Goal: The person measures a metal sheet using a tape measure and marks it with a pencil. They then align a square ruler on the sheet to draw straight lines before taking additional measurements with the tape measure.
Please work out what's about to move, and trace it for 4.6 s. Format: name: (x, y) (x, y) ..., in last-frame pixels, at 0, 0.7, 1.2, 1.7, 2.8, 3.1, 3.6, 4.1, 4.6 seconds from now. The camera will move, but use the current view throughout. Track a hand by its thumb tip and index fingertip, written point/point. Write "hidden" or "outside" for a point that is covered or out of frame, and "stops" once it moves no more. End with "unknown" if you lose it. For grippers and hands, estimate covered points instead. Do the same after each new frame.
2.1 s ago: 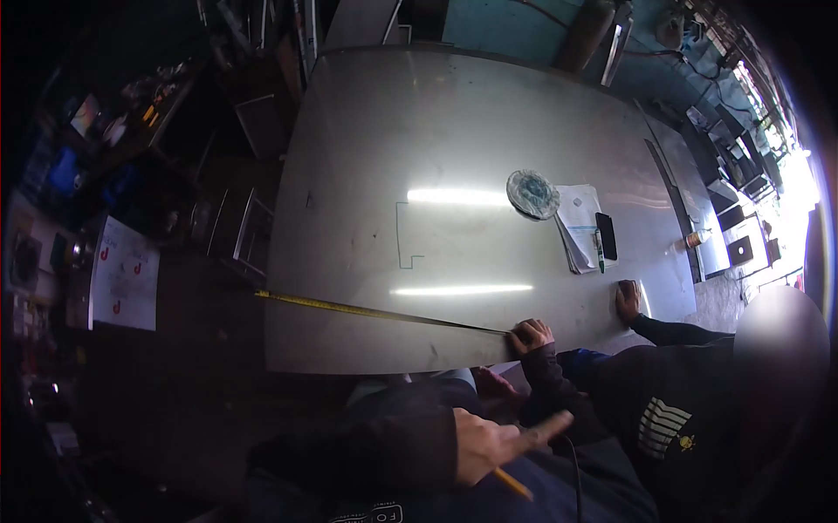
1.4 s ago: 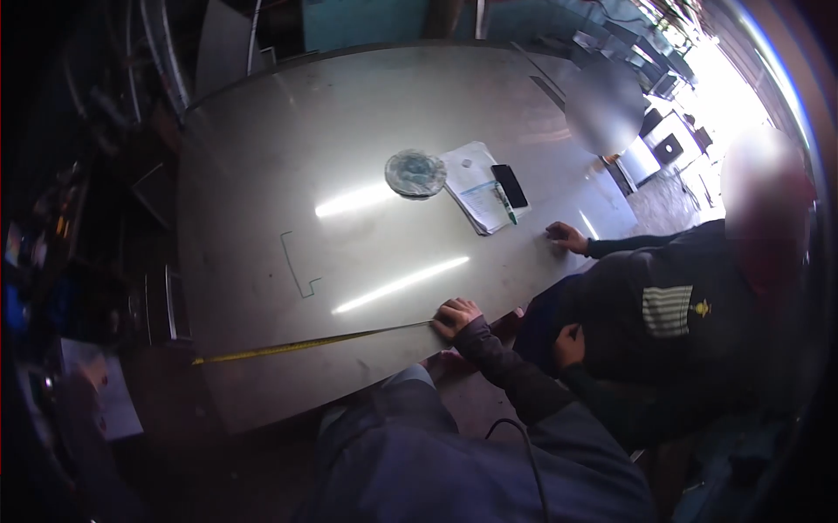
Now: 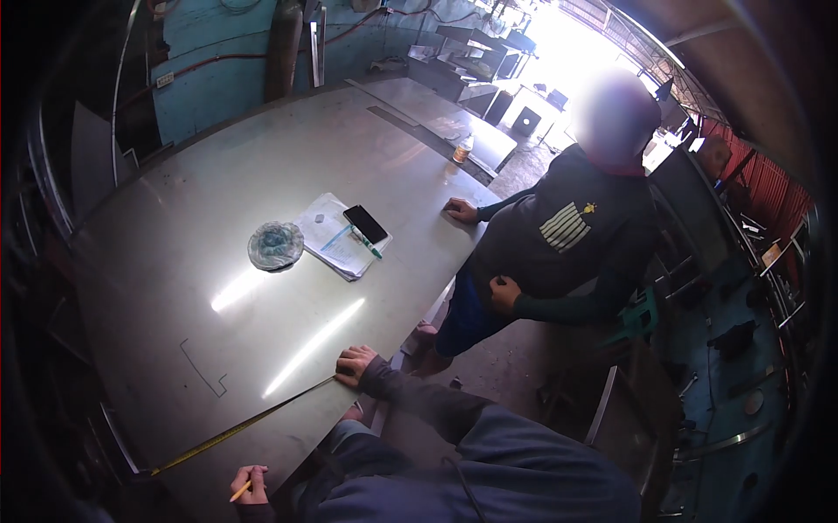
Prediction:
yellow pencil: (242, 490) hidden (260, 476) (256, 478) (291, 437) (288, 438) (253, 445) (271, 450) (274, 447)
left hand: (254, 466)/(261, 470) outside (289, 464)/(289, 458) (270, 464)/(264, 468) (297, 432)/(289, 432) (298, 435)/(292, 436) (266, 435)/(264, 440) (279, 440)/(273, 445) (274, 439)/(270, 446)

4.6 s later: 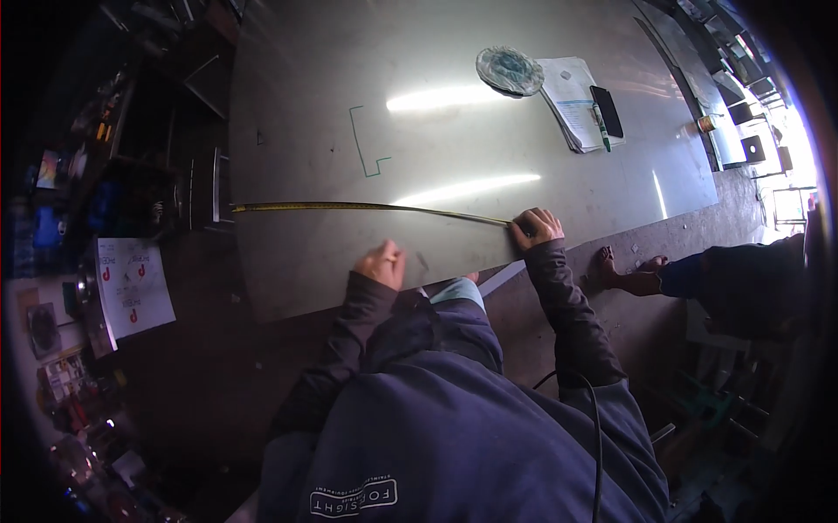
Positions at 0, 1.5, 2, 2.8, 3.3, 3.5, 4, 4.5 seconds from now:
yellow tape measure: (380, 207) (376, 263) (370, 262) (358, 265) (359, 266) (364, 265) (373, 265) (371, 265)
yellow pencil: (392, 260) (212, 328) (238, 299) stops
left hand: (399, 252)/(388, 256) (226, 309)/(228, 321) (254, 289)/(255, 296) (258, 294)/(258, 301) stops
right hand: (514, 224)/(521, 221) (511, 234)/(518, 228) (512, 234)/(519, 228) (499, 236)/(505, 231) (496, 235)/(499, 232) (495, 235)/(499, 232) (495, 237)/(494, 235) (491, 241)/(487, 238)

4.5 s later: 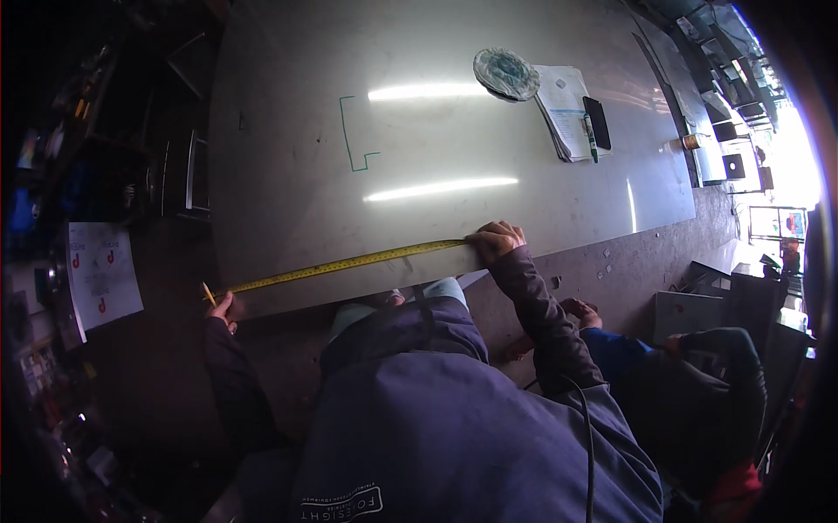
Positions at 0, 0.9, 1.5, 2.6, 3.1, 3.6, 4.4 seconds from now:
yellow tape measure: (351, 263) (335, 266) (322, 269) stops
yellow pencil: (209, 295) (210, 296) (214, 296) (181, 313) (326, 288) (348, 296) (352, 291)
left hand: (227, 292)/(230, 296) (229, 291)/(230, 297) (230, 292)/(232, 295) (176, 316)/(166, 300) (334, 266)/(336, 257) (363, 274)/(354, 274) (364, 273)/(355, 273)
right hand: (475, 244)/(472, 241) (448, 248)/(448, 245) stops

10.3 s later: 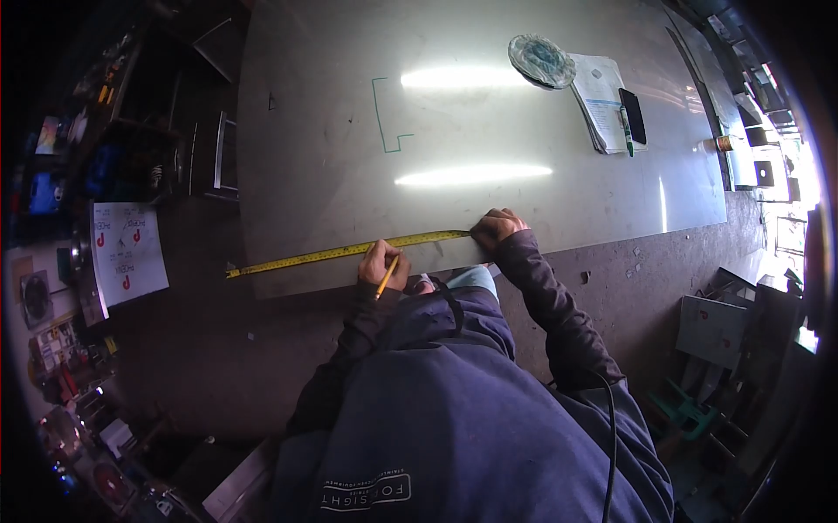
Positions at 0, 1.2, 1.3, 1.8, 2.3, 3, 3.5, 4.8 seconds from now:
yellow tape measure: (356, 248) (358, 248) (358, 249) (354, 248) (355, 244) (353, 233) (381, 187) (633, 391)
yellow pencil: (386, 276) (392, 275) (387, 271) (381, 266) (304, 367) (365, 426) hidden (568, 389)
left hand: (404, 253)/(392, 253) (407, 254)/(397, 253) (406, 255)/(396, 254) (403, 257)/(393, 256) (297, 343)/(303, 340) (361, 419)/(369, 417) (374, 436)/(377, 437) (568, 401)/(578, 386)
right hand: (478, 234)/(477, 233) (479, 233)/(479, 232) (479, 233)/(478, 232) (479, 235)/(478, 231) (476, 232)/(479, 227) (475, 223)/(478, 219) (490, 276)/(487, 274) (609, 412)/(606, 403)

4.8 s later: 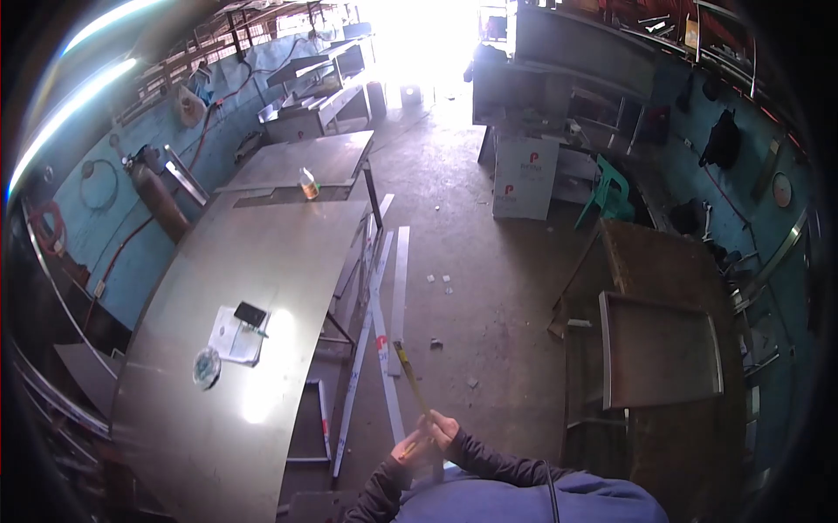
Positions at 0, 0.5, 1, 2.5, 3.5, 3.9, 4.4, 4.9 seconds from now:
yellow tape measure: (418, 390) (378, 317) (324, 252) (365, 270) (392, 370) (405, 415) (364, 512) outside
yellow pencil: (416, 447) (379, 349) hidden hidden hidden hidden hidden outside
metal L-shaped square ruler: hidden (330, 182) (330, 182) (312, 183) (238, 229) (251, 384) (215, 455) (220, 456)
left hand: (427, 450)/(429, 431) (390, 342)/(388, 329) (336, 253)/(348, 252) (351, 277)/(354, 276) (365, 360)/(367, 348) (406, 437)/(400, 430) outside/(359, 522) outside
right hand: (428, 421)/(421, 422) (381, 322)/(379, 326) (341, 259)/(336, 256) (333, 191)/(334, 183) (277, 231)/(274, 224) (276, 365)/(268, 357) (246, 458)/(229, 456) (221, 452)/(207, 462)

